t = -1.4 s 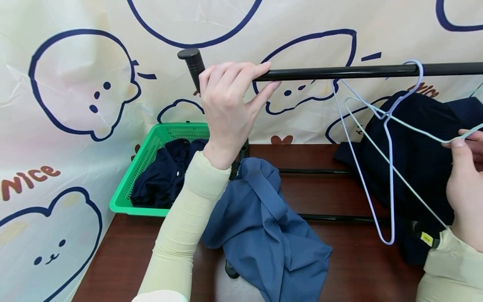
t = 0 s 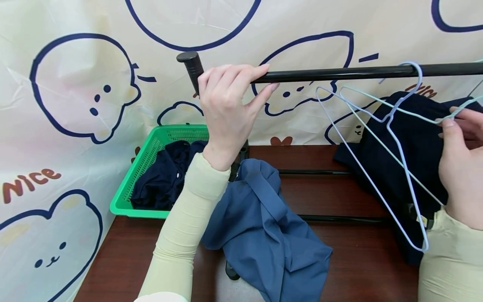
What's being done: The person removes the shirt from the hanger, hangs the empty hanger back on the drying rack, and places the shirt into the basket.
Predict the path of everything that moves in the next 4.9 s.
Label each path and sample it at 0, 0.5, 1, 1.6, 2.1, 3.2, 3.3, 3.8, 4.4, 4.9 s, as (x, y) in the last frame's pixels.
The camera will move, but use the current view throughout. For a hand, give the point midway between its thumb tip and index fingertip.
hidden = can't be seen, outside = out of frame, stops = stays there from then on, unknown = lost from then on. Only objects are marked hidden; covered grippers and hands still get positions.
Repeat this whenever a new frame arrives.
mint green wire hanger: (423, 143) (417, 144) (421, 146) (427, 152) stops
right hand: (451, 111) (442, 113) (454, 112) (477, 120) (423, 129) (317, 185) (307, 189) (280, 214) (275, 227) (278, 232)

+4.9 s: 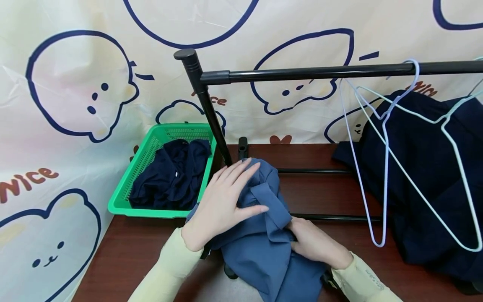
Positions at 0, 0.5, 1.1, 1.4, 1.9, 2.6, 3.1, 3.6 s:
slate blue shirt: (263, 228) (262, 214) (263, 207) (262, 208) (260, 208) (257, 204) (256, 198) (240, 186)
left hand: (258, 186) (242, 184) (251, 214) (248, 220) (247, 216) (243, 205) (241, 198) (230, 193)
right hand: (277, 231) (292, 198) (300, 176) (281, 182) (262, 199) (260, 199) (261, 196) (246, 192)

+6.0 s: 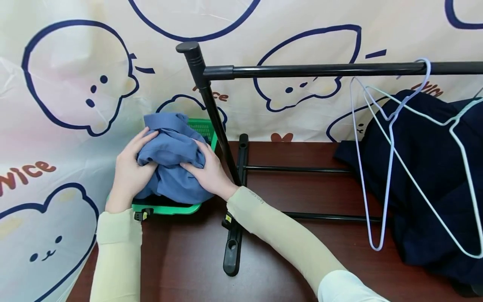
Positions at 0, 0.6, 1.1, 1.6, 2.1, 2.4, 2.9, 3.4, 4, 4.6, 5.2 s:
slate blue shirt: (174, 158) (169, 162) (167, 165) (169, 167) (168, 167) (168, 167) (171, 167) (170, 167) (169, 165) (157, 166) (157, 166)
left hand: (151, 144) (144, 158) (167, 164) (170, 176) (171, 181) (170, 180) (165, 175) (165, 175) (160, 163) (171, 145) (199, 138)
right hand: (181, 150) (178, 153) (176, 173) (175, 181) (178, 190) (179, 192) (180, 204) (175, 209) (189, 197) (217, 190) (231, 186)

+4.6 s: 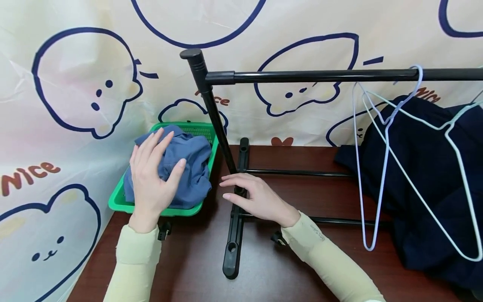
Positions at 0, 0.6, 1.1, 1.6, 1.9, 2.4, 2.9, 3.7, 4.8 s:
left hand: (173, 147) (201, 140) (238, 121) (260, 92) (273, 80) (274, 72) stops
right hand: (218, 191) (231, 188) (241, 185) (247, 183) (252, 181) (264, 177) (285, 176) (337, 166) (419, 166)

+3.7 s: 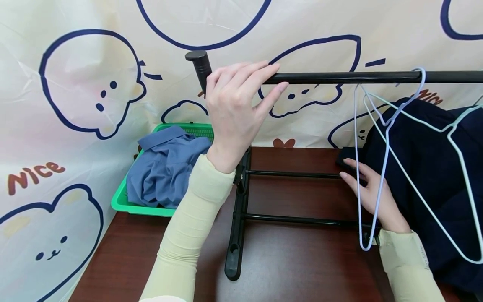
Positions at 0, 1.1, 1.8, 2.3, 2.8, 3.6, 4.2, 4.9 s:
dark navy sweater: (434, 182) (434, 182) (434, 182) (434, 182) (434, 183) (433, 179) (432, 175) (427, 173)
right hand: (339, 167) (421, 167) (468, 159) (289, 141) (290, 142) (289, 141) (288, 138) (290, 143)

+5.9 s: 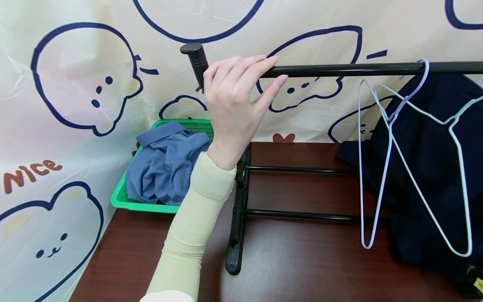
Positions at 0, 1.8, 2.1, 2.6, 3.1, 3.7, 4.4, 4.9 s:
dark navy sweater: (435, 166) (404, 198) (392, 194) (380, 191) (365, 193) (340, 199) (305, 211) (301, 206)
mint green wire hanger: hidden (430, 165) (408, 165) (393, 156) (371, 162) (332, 171) (297, 180) (294, 173)
left hand: (276, 64) (277, 65) (277, 64) (277, 65) (277, 65) (277, 65) (282, 137) (260, 178)
right hand: (288, 135) (442, 194) (425, 191) (406, 179) (385, 179) (346, 178) (312, 186) (310, 180)

